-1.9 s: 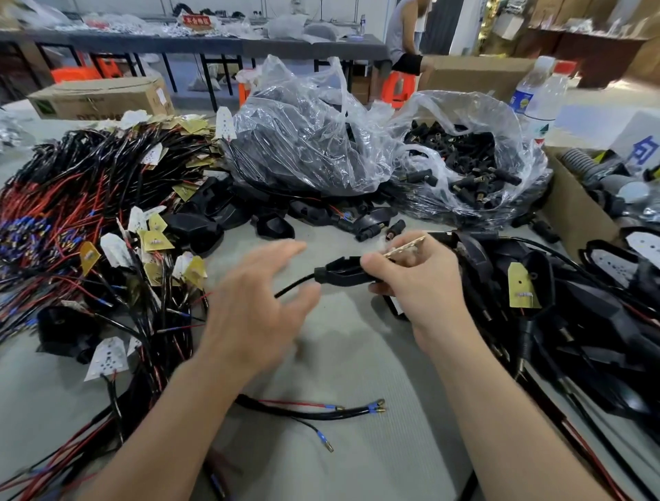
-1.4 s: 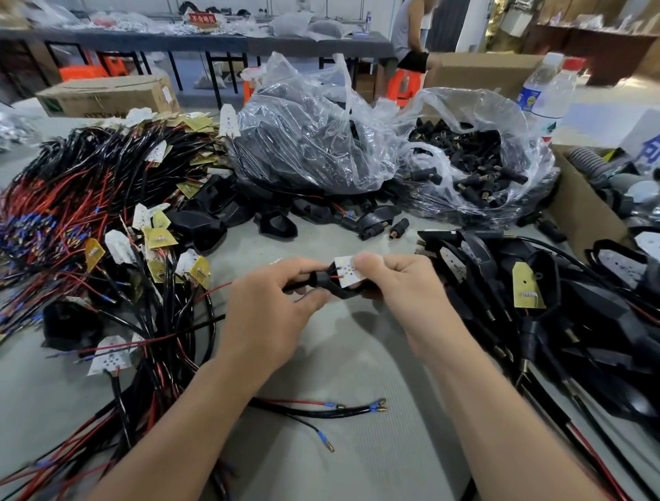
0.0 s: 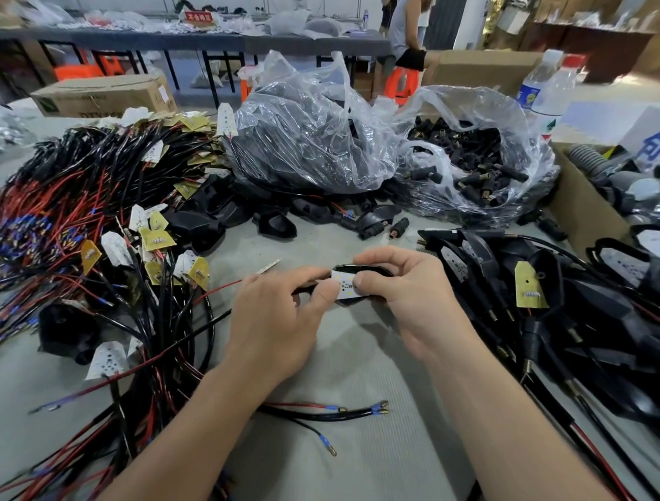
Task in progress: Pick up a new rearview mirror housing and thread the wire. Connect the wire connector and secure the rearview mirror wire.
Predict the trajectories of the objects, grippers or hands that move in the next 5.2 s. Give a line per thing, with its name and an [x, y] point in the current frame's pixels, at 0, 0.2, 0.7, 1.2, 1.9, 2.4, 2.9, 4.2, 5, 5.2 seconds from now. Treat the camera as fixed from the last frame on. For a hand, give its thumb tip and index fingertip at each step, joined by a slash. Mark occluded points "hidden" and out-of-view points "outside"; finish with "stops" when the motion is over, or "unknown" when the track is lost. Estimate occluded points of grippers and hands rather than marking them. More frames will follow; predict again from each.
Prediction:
black mirror housing: [356, 283] [348, 286] [359, 283] [339, 384] [369, 461] [328, 459] [321, 488] [320, 496] outside outside
black cable with LED board: [211, 323] [211, 338] [201, 363] [305, 309] [349, 296] [371, 331] [328, 357] [315, 370] [316, 380] [315, 380]
black connector stem with brass thread: [372, 229] [372, 229] [372, 229] [372, 229] [372, 229] [372, 229] [372, 229] hidden [366, 258] [367, 255]
left hand: [334, 278]/[335, 267] [334, 291]/[338, 284] [337, 276]/[345, 289] [292, 289]/[317, 295] [337, 364]/[365, 388] [317, 326]/[375, 324] [310, 274]/[311, 265] [297, 282]/[299, 281] [307, 285]/[314, 289] [315, 287]/[322, 290]
right hand: [352, 283]/[353, 263] [343, 282]/[341, 264] [352, 256]/[348, 260] [335, 312]/[333, 323] [343, 268]/[329, 274] [365, 254]/[358, 257] [340, 277]/[328, 280] [364, 256]/[360, 250] [360, 267]/[365, 243] [363, 265]/[364, 238]

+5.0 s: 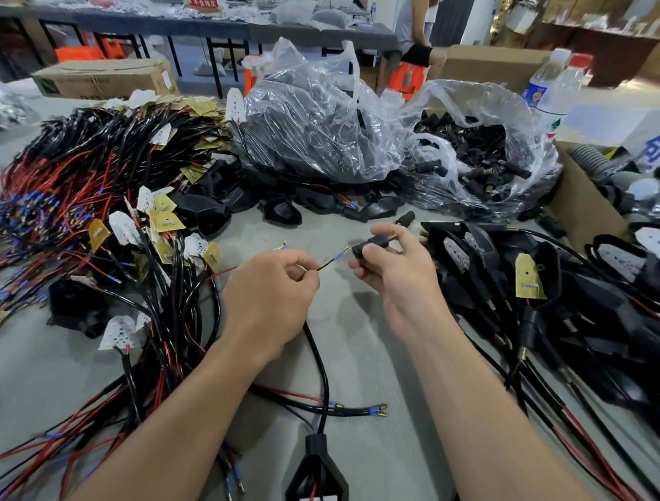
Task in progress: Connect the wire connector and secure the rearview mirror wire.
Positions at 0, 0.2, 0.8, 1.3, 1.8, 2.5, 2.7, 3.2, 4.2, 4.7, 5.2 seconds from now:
black mirror housing: [317, 476] [315, 477] [316, 477] [319, 476] [320, 474] [319, 472] [316, 473] [313, 469] [328, 445] stops
black cable with LED board: [319, 362] [318, 361] [317, 357] [331, 352] [333, 351] [333, 354] [320, 352] [313, 349] [342, 331] stops
black connector stem with brass thread: [371, 245] [372, 242] [363, 250] [364, 248] [349, 258] [354, 264] [339, 266] [350, 258] [354, 255] [347, 256] [355, 256]
left hand: [312, 270]/[319, 273] [320, 272]/[327, 274] [319, 272]/[327, 274] [330, 281]/[332, 281] [336, 282]/[339, 277] [351, 285]/[352, 254] [340, 276]/[335, 263] [334, 254]/[332, 246] [317, 266]/[325, 262] [326, 277]/[330, 259] [326, 267]/[325, 258]
right hand: [364, 254]/[370, 231] [368, 252]/[369, 226] [357, 260]/[357, 239] [356, 257]/[364, 237] [345, 270]/[345, 256] [372, 238]/[343, 257] [361, 240]/[331, 261] [354, 244]/[337, 253] [373, 235]/[353, 239] [363, 239]/[346, 243] [373, 238]/[355, 241]

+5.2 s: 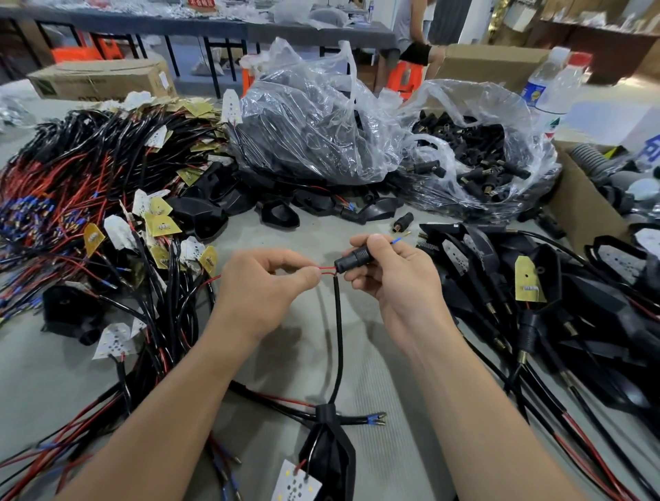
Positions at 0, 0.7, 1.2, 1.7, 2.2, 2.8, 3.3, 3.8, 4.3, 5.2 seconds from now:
black mirror housing: [328, 456] [337, 459] [343, 462] [347, 458] [350, 457] [364, 463] [370, 463] [377, 466] [358, 456] [347, 454]
black cable with LED board: [339, 336] [351, 341] [359, 343] [354, 342] [350, 342] [368, 351] [370, 358] [387, 361] [351, 351] [321, 321]
black connector stem with brass thread: [354, 259] [345, 270] [344, 268] [349, 262] [344, 262] [340, 273] [352, 276] [373, 276] [374, 269] [374, 268]
left hand: [324, 271]/[323, 262] [329, 285]/[325, 266] [331, 286]/[325, 267] [343, 275]/[331, 265] [337, 273]/[326, 270] [336, 301]/[319, 280] [346, 292]/[351, 284] [371, 319]/[376, 306] [371, 307]/[367, 307] [369, 291]/[372, 289]
right hand: [371, 241]/[353, 244] [356, 247]/[352, 242] [353, 244]/[350, 254] [360, 239]/[359, 248] [355, 238]/[358, 242] [342, 247]/[344, 244] [359, 234]/[351, 249] [386, 228]/[374, 244] [397, 225]/[384, 244] [400, 225]/[393, 230]

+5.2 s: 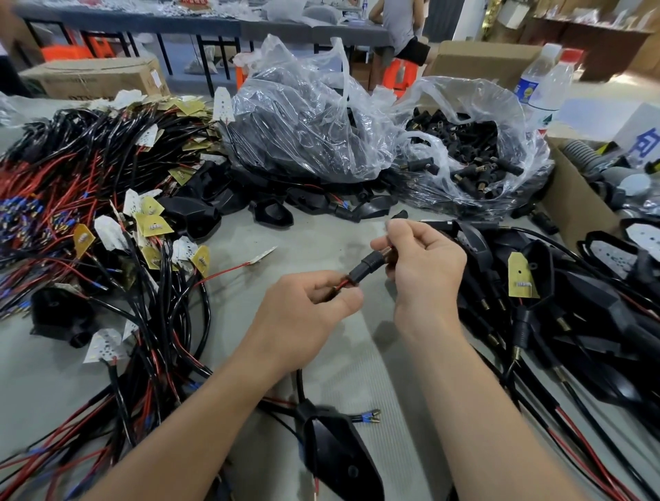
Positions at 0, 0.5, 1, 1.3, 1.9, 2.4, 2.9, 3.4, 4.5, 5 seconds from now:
black mirror housing: [341, 452] [339, 453] [336, 451] [336, 453] [283, 400] [286, 396] [292, 364] [293, 359] [307, 288] [301, 285]
black cable with LED board: [315, 320] [310, 320] [314, 336] [314, 331] [310, 284] [316, 289] [341, 282] [377, 242] [401, 229] [396, 232]
black connector stem with brass thread: [367, 267] [359, 267] [360, 269] [364, 267] [330, 259] [345, 247] [356, 248] [343, 281] [355, 256] [339, 261]
left hand: [362, 290]/[365, 288] [354, 274]/[363, 266] [357, 286]/[363, 287] [358, 280]/[370, 307] [315, 266]/[333, 288] [328, 267]/[358, 286] [336, 314]/[361, 318] [340, 310]/[358, 308] [304, 302]/[326, 279] [303, 301]/[325, 276]
right hand: [393, 224]/[386, 228] [386, 229]/[378, 232] [388, 221]/[384, 225] [387, 222]/[384, 219] [417, 215]/[407, 212] [355, 237]/[343, 234] [366, 233]/[350, 231] [349, 271]/[336, 273] [360, 253]/[352, 247] [344, 258]/[332, 253]

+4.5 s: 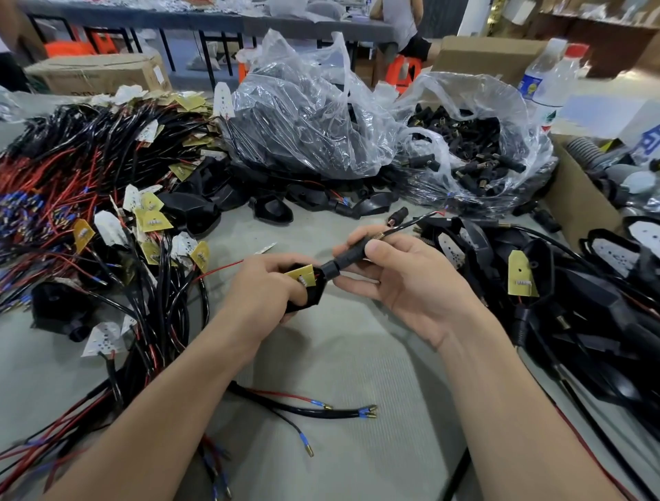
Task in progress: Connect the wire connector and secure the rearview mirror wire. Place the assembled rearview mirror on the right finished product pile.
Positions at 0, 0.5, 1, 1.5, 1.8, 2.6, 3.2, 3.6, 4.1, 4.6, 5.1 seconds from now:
black mirror housing: [304, 285] [300, 282] [304, 256] [309, 243] [309, 246] [297, 245] [279, 238] [270, 236] [343, 223] [446, 288] [433, 267]
black cable with LED board: [400, 226] [395, 229] [413, 224] [417, 221] [419, 223] [413, 229] [404, 198] [405, 223] [449, 248] [509, 373] hidden
black connector stem with brass thread: [353, 253] [337, 257] [350, 244] [356, 236] [355, 239] [346, 240] [317, 219] [314, 228] [381, 228] [486, 336] [474, 322]
left hand: [302, 299]/[324, 276] [300, 298]/[323, 273] [303, 253]/[306, 223] [310, 243]/[311, 234] [305, 241]/[289, 278] [292, 242]/[279, 228] [270, 230]/[289, 238] [267, 228]/[278, 239] [350, 211]/[357, 225] [425, 318]/[397, 332] [408, 319]/[414, 326]
right hand: [359, 250]/[350, 244] [343, 255]/[329, 250] [355, 241]/[347, 234] [362, 233]/[357, 225] [361, 237]/[357, 227] [352, 238]/[348, 229] [329, 230]/[316, 209] [489, 178]/[478, 245] [514, 272]/[486, 268] [504, 372]/[500, 355] [442, 357]/[426, 327]

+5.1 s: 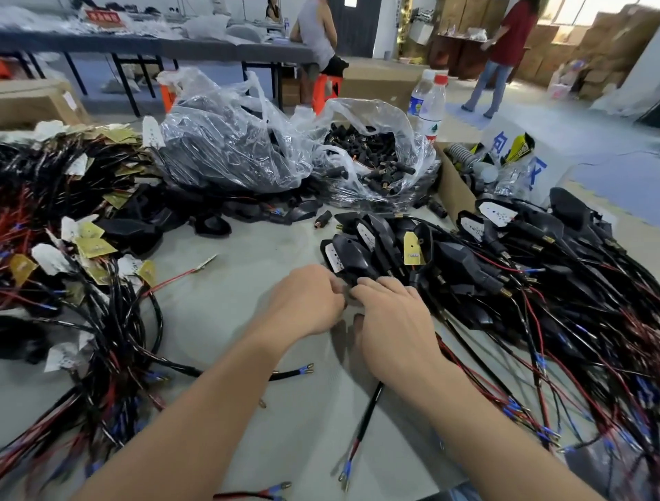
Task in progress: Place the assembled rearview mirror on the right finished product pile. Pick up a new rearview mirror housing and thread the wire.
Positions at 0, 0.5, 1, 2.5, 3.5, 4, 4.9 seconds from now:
black cable with LED board: hidden hidden [200, 233] [302, 243] [296, 235] [315, 210] [308, 222]
black mirror housing: [210, 225] [210, 225] hidden [248, 247] [245, 272] [242, 269] [246, 265]
left hand: [336, 297]/[341, 301] [166, 282]/[160, 268] [213, 223]/[216, 222] [262, 242]/[250, 237] [248, 256]/[252, 250] [224, 256]/[246, 271] [233, 262]/[250, 244]
right hand: [361, 318]/[349, 299] [257, 302]/[247, 295] [188, 266]/[182, 278] [311, 214]/[306, 204] [290, 236]/[292, 222] [295, 222]/[290, 224] [285, 242]/[283, 245]

